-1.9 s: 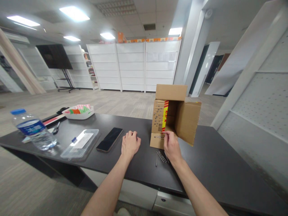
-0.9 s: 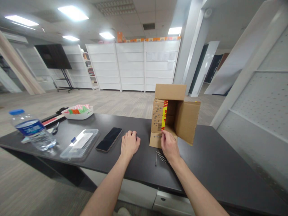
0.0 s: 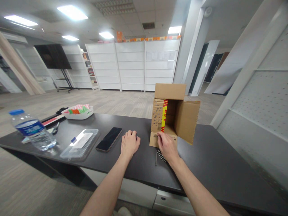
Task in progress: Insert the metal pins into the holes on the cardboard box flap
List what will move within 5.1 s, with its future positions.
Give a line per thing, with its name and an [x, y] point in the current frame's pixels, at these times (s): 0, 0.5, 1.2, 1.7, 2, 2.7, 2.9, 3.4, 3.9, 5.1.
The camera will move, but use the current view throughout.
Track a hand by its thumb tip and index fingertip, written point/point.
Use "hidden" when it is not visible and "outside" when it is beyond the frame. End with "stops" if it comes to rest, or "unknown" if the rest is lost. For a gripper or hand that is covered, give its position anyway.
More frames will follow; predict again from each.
right hand: [160, 137]/[157, 135] [160, 137]/[158, 137] [162, 138]/[159, 137] [162, 139]/[158, 137] [163, 138]/[158, 137] [161, 137]/[159, 137] [160, 137]/[159, 138] [162, 138]/[159, 137] [159, 149]/[156, 151] [159, 152]/[156, 155]

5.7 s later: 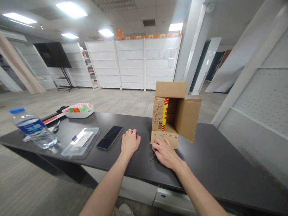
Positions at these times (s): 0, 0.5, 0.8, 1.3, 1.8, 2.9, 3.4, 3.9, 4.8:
thin metal pin: [153, 157] [153, 151] [153, 147] [161, 138] [164, 137] [164, 134] [163, 132] [159, 133] [160, 133]
right hand: [158, 149]/[155, 153] [159, 148]/[157, 149] [159, 146]/[159, 148] [161, 140]/[162, 141] [164, 137]/[164, 141] [164, 134]/[163, 134] [164, 134]/[161, 133] [160, 135]/[157, 135] [161, 135]/[159, 136]

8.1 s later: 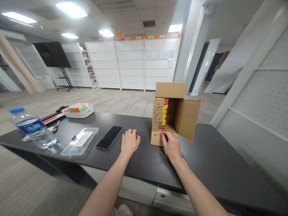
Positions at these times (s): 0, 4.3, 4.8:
thin metal pin: hidden [165, 152] [164, 132]
left hand: [137, 136]/[137, 134] [163, 151]/[163, 152] [164, 133]/[165, 132]

